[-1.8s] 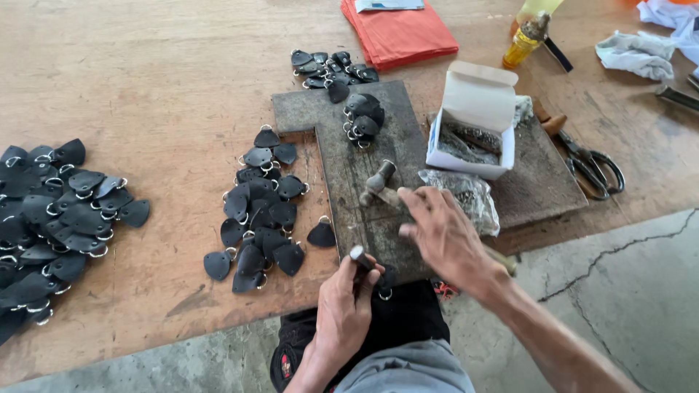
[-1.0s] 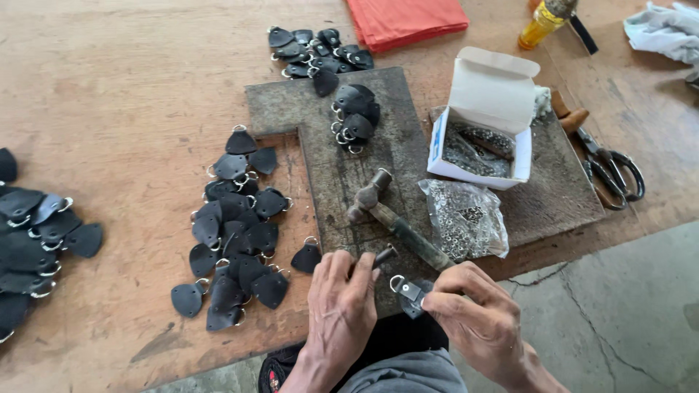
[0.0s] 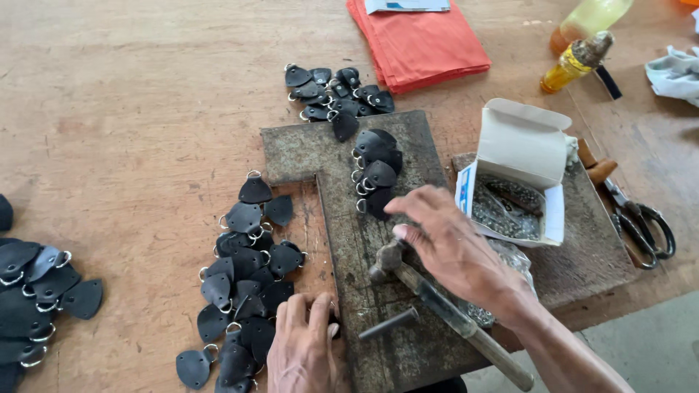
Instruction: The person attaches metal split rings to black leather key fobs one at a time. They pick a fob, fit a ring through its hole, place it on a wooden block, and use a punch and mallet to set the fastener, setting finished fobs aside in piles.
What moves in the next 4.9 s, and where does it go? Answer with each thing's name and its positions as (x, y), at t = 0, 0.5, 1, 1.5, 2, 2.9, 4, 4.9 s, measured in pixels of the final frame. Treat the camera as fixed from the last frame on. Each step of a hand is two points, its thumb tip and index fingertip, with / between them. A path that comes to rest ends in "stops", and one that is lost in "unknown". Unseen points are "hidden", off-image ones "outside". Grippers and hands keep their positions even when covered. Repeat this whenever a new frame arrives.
black leather key fob with ring: (332, 324) (332, 315) (415, 328) (457, 338) (464, 344) (461, 345) (463, 345) (483, 357)
left hand: (332, 330)/(332, 293) (334, 319)/(337, 301) (404, 339)/(402, 315) (443, 343)/(441, 329) (448, 350)/(445, 336) (445, 353)/(445, 339) (446, 354)/(446, 339) (430, 356)/(454, 354)
right hand: (395, 233)/(386, 213) (392, 205)/(377, 190) (501, 292)/(498, 280) (502, 282)/(501, 274) (501, 283)/(504, 275) (508, 287)/(508, 279) (499, 286)/(497, 278) (488, 339)/(478, 333)

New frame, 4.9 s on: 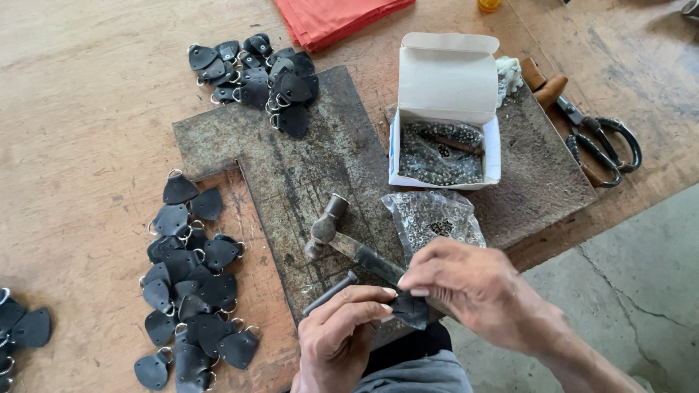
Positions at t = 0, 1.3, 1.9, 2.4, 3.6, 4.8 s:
steel rivet punch: (330, 295) hidden hidden hidden (321, 278) (320, 348)
black leather key fob with ring: (408, 309) (389, 219) (387, 216) (386, 212) (358, 324) (353, 344)
left hand: (368, 315)/(383, 310) (378, 233)/(384, 226) (376, 230)/(383, 225) (378, 229)/(384, 225) (323, 285)/(313, 279) (341, 346)/(336, 335)
right hand: (414, 290)/(404, 286) (446, 154)/(440, 155) (413, 229)/(397, 227) (396, 230)/(388, 218) (364, 314)/(339, 298) (368, 365)/(360, 365)

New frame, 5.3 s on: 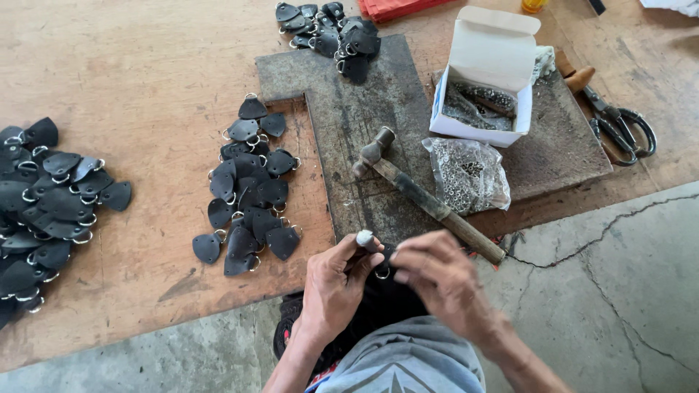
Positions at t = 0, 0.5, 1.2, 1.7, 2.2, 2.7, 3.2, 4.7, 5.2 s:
ball-peen hammer with wooden handle: (421, 198) (419, 194) (454, 242) (434, 195) (428, 190) stops
steel rivet punch: (369, 243) (380, 270) (380, 274) (345, 243) (343, 223) (370, 184) (375, 169) stops
black leather key fob with ring: (383, 261) (383, 261) (383, 261) (383, 261) (386, 256) (411, 229) (407, 209) (337, 63) (337, 63)
black leather key fob with ring: (281, 162) (281, 162) (281, 162) (281, 162) (281, 162) (281, 162) (281, 164) (403, 197) (428, 201)
left hand: (380, 256)/(375, 245) (381, 265)/(382, 248) (385, 265)/(383, 247) (360, 243)/(362, 239) (357, 240)/(357, 231) (372, 223)/(361, 206) (288, 175)/(283, 155) (403, 207)/(399, 189) (418, 212)/(417, 196)
right hand: (397, 275)/(391, 261) (395, 183)/(408, 176) (463, 291)/(463, 289) (406, 194)/(406, 163) (384, 270)/(382, 245) (421, 238)/(421, 232) (416, 221)/(420, 208) (468, 179)/(463, 169) (472, 171)/(469, 168)

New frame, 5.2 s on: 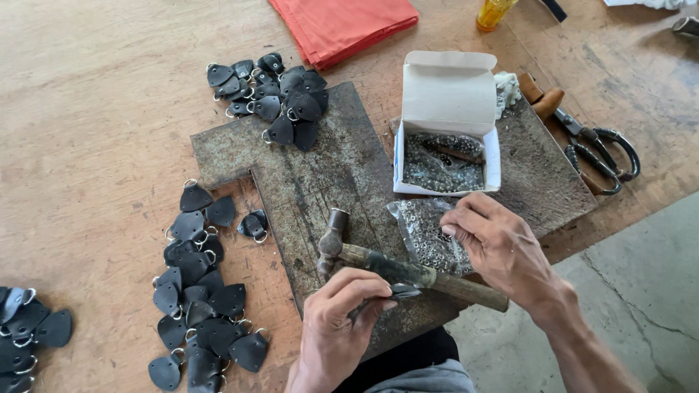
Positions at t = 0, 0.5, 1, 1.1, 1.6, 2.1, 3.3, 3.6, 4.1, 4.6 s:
black leather key fob with ring: (400, 291) (419, 318) (419, 302) (413, 289) (414, 231) (408, 220) (405, 267) (411, 283) (396, 327) (361, 331)
left hand: (392, 299)/(387, 287) (375, 325)/(399, 310) (392, 301)/(401, 284) (384, 297)/(398, 269) (403, 241)/(400, 241) (399, 238)/(402, 228) (404, 289)/(409, 278) (412, 309)/(404, 294) (396, 340)/(384, 324) (334, 308)/(325, 296)
right hand: (446, 231)/(444, 226) (420, 307)/(415, 294) (432, 309)/(412, 286) (433, 312)/(411, 278) (452, 164)/(445, 164) (445, 161)/(441, 160) (416, 279)/(412, 273) (418, 294)/(419, 270) (407, 338)/(404, 319) (379, 323)/(354, 303)

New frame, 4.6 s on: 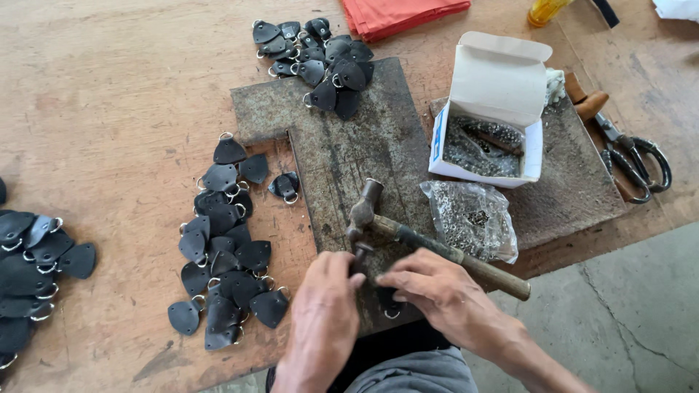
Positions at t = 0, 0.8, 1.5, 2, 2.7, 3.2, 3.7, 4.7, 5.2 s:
ball-peen hammer with wooden handle: (428, 247) (428, 247) (428, 247) (429, 240) outside (460, 262) (427, 244) stops
steel rivet punch: (358, 260) (349, 346) (364, 344) (380, 358) (384, 348) (354, 315) (347, 296) (363, 266) (363, 266)
black leather key fob with ring: (390, 298) (383, 327) (380, 338) (380, 345) (380, 345) (380, 345) (377, 327) (412, 274) (341, 110)
black leather key fob with ring: (285, 186) (285, 186) (285, 186) (285, 186) (285, 186) (285, 186) (285, 186) (285, 189) (357, 235)
left hand: (357, 277)/(349, 264) (369, 311)/(362, 305) (375, 317)/(369, 308) (375, 329)/(382, 312) (384, 324)/(383, 310) (363, 304)/(359, 300) (364, 301)/(358, 287) (283, 206)/(289, 177) (351, 243)/(352, 221)
right hand: (402, 296)/(380, 273) (393, 335)/(386, 329) (389, 342)/(385, 337) (388, 242)/(402, 212) outside (447, 282)/(450, 253) (382, 337)/(375, 292) (424, 283)/(432, 280) (405, 186)/(400, 144)

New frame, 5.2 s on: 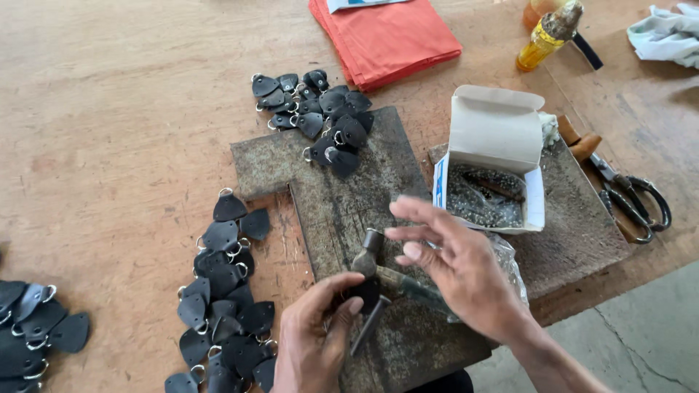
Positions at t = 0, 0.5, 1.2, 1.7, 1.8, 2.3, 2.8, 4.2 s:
black leather key fob with ring: (364, 295) (407, 313) (431, 324) (439, 318) (443, 318) (461, 318) (475, 331) (438, 261)
left hand: (357, 302)/(357, 278) (397, 325)/(396, 308) (418, 336)/(419, 317) (423, 329)/(427, 313) (426, 329)/(430, 312) (439, 325)/(444, 315) (438, 332)/(461, 318) (432, 277)/(430, 269)
right hand: (410, 244)/(403, 200) (511, 235)/(505, 225) (489, 281)/(479, 274) (483, 282)/(473, 272) (482, 280)/(474, 270) (478, 283)/(475, 271) (469, 322)/(466, 310) (491, 189)/(492, 189)

